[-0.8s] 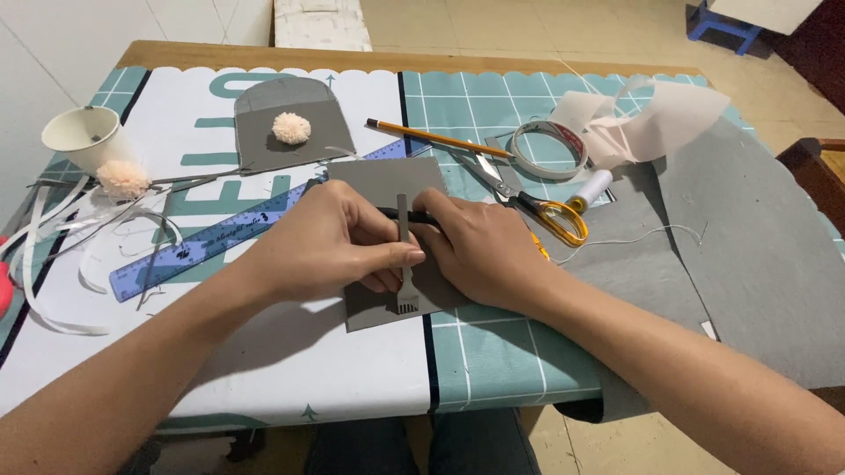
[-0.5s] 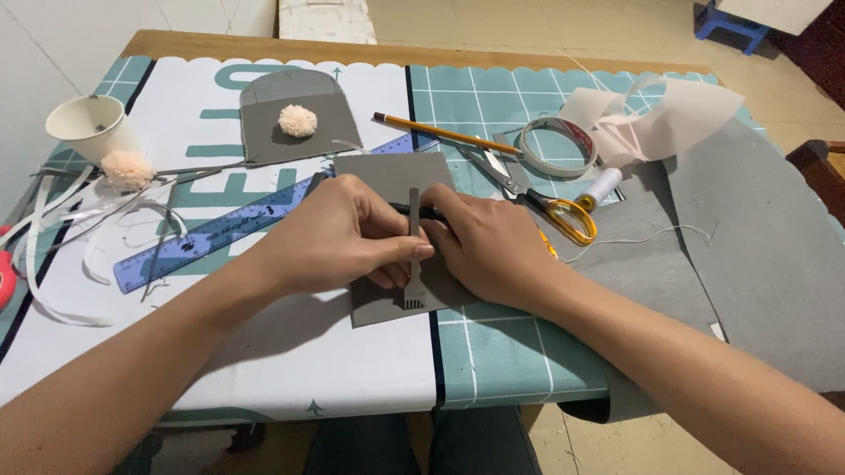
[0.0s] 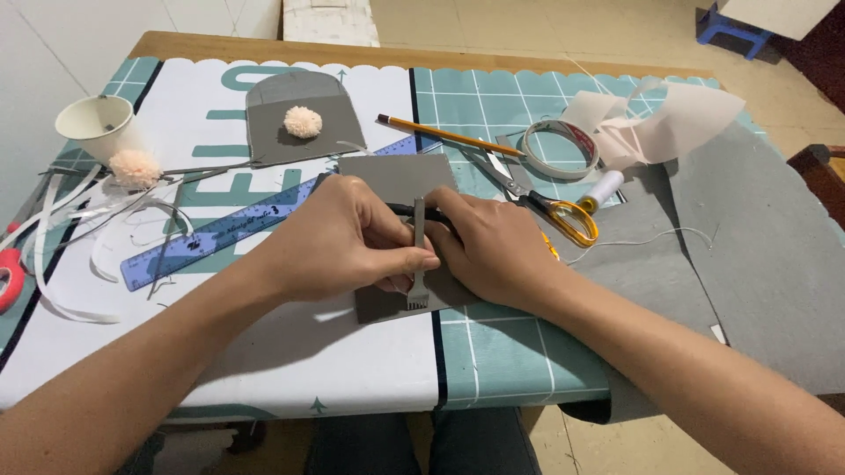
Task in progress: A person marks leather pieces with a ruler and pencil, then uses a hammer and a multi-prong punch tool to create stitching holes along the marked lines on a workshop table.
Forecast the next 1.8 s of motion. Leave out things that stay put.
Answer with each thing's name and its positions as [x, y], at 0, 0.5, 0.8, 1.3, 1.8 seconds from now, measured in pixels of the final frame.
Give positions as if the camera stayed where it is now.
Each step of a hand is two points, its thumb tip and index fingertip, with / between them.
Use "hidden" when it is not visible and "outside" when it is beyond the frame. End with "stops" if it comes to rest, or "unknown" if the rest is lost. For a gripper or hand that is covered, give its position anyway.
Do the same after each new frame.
metal multi-prong punch: [419, 256] [423, 263] [425, 264] [424, 266] [411, 236]
small black hammer: [430, 214] [498, 119] [590, 167] [570, 156] [501, 151]
rectangular gray leather piece: [407, 235] [407, 235] [407, 235] [407, 235] [429, 226]
left hand: [433, 262]/[433, 260] [438, 271]/[416, 290] [441, 276]/[394, 301] [441, 283]/[426, 294] [422, 235]/[424, 229]
right hand: [435, 222]/[430, 211] [583, 153]/[580, 184] [682, 214]/[701, 247] [646, 203]/[646, 237] [540, 154]/[544, 177]

